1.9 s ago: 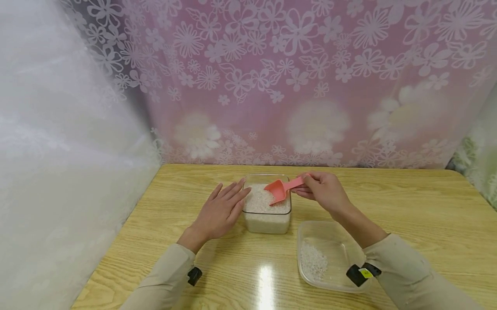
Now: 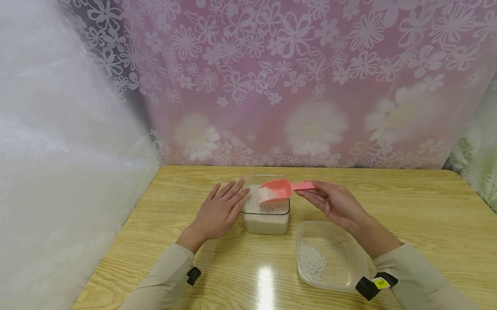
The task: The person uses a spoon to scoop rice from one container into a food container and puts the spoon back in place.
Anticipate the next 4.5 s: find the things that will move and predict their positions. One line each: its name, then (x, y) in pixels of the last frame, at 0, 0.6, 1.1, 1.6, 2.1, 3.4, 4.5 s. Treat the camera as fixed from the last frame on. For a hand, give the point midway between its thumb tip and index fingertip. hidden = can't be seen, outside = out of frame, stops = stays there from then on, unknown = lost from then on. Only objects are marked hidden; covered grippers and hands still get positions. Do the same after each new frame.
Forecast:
pink plastic scoop: (283, 189) (302, 193) (328, 206) (336, 226) (335, 231) (337, 233) (346, 240)
right hand: (314, 181) (335, 186) (363, 200) (372, 218) (372, 225) stops

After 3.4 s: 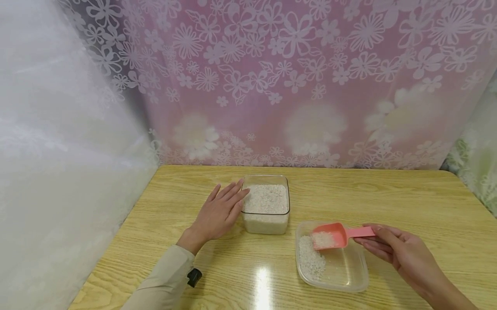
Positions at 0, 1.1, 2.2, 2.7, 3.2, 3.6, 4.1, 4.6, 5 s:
pink plastic scoop: (337, 235) (347, 243) (352, 209) (324, 188) (298, 186) (285, 189) (276, 195) (271, 197) (269, 198)
right hand: (373, 226) (375, 227) (396, 202) (364, 180) (332, 176) (314, 174) (302, 180) (297, 183) (293, 186)

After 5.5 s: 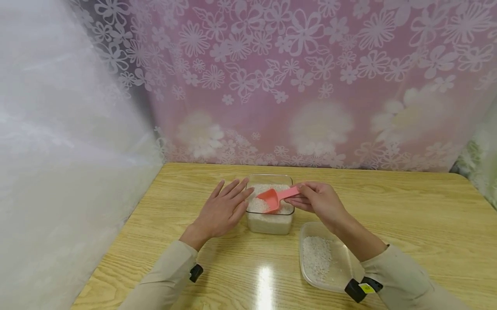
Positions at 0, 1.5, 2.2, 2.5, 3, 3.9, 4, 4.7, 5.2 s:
pink plastic scoop: (274, 198) (288, 193) (306, 193) (325, 202) (356, 229) (357, 259) (356, 259) (358, 262) (364, 260)
right hand: (300, 186) (321, 186) (342, 189) (364, 197) (396, 222) (396, 243) (394, 244) (397, 243) (404, 241)

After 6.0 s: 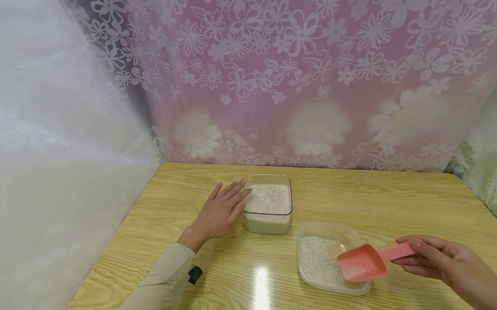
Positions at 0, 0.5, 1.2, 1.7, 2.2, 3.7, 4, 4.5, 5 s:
pink plastic scoop: (370, 261) (374, 263) (371, 216) (340, 192) (308, 185) (281, 194) (279, 196) stops
right hand: (408, 240) (410, 242) (416, 212) (379, 187) (344, 178) (304, 180) (303, 181) stops

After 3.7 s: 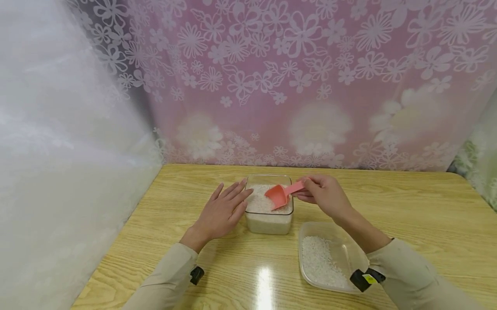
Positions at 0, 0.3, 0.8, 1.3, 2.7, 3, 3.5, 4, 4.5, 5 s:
pink plastic scoop: (281, 195) (279, 196) (277, 198) (276, 198) (289, 193) (296, 192) (315, 197) (349, 218) (366, 233) (367, 236)
right hand: (304, 180) (304, 182) (301, 182) (302, 184) (321, 186) (329, 186) (351, 192) (388, 214) (409, 228) (413, 230)

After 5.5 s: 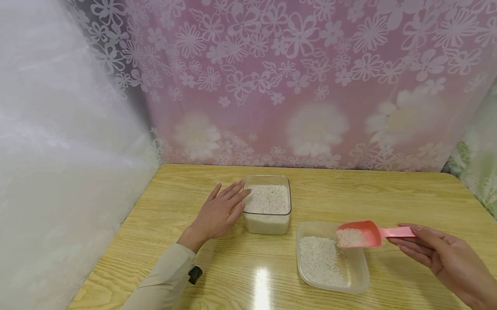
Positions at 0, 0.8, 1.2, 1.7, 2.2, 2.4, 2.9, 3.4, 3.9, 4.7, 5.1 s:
pink plastic scoop: (369, 234) (377, 237) (379, 242) (381, 253) (375, 230) (366, 213) (324, 189) (293, 187) (281, 194) (268, 200) (268, 201)
right hand: (412, 226) (422, 226) (422, 229) (420, 235) (419, 216) (409, 204) (364, 178) (324, 171) (306, 177) (294, 185) (293, 187)

